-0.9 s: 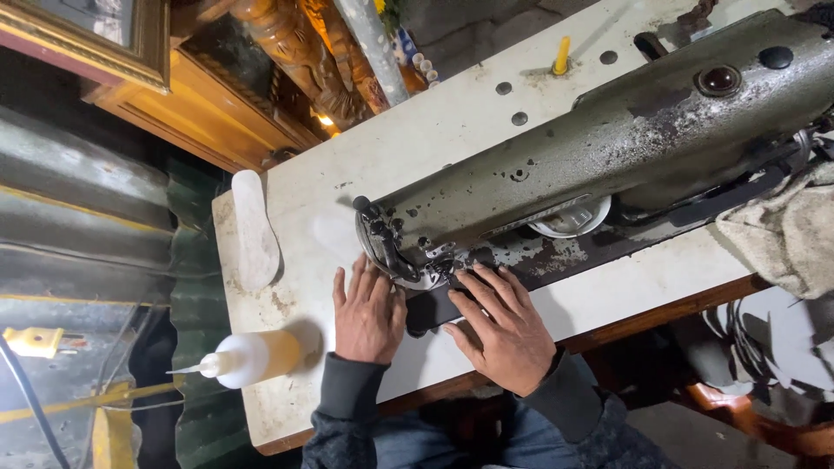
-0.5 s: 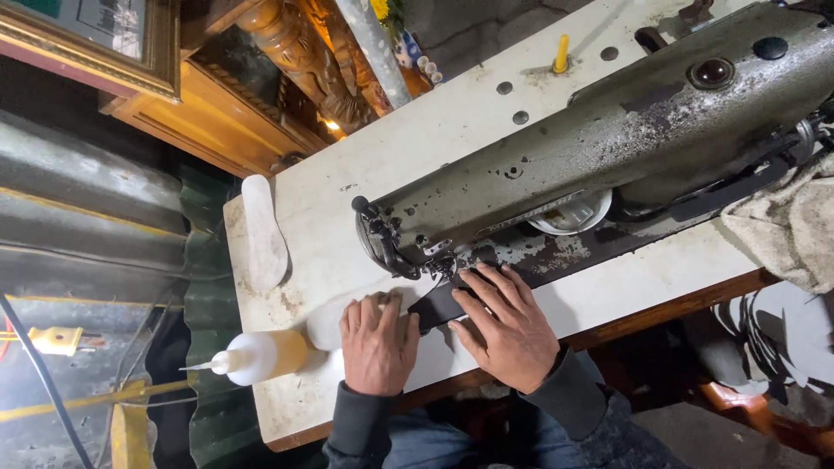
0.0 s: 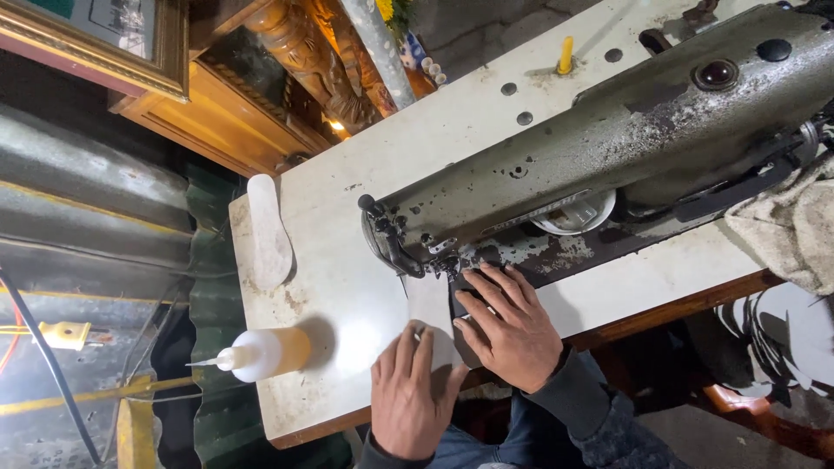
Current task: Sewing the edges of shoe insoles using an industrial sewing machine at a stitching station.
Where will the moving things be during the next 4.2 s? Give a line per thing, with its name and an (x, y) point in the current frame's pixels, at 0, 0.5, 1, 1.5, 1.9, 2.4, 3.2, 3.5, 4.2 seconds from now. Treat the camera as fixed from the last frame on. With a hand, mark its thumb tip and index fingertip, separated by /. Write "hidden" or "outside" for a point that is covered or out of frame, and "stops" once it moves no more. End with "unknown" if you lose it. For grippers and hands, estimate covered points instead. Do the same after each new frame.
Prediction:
white shoe insole: (430, 326) (447, 331) (444, 325) (438, 316) (436, 309) (432, 300) (434, 293) (432, 290) (425, 285)
left hand: (465, 367)/(431, 329) (499, 418)/(469, 361) (477, 401)/(457, 361) (465, 389)/(445, 352) (454, 379)/(436, 344) (446, 368)/(431, 334) (443, 355)/(424, 323) (439, 351)/(422, 318) (436, 333)/(418, 308)

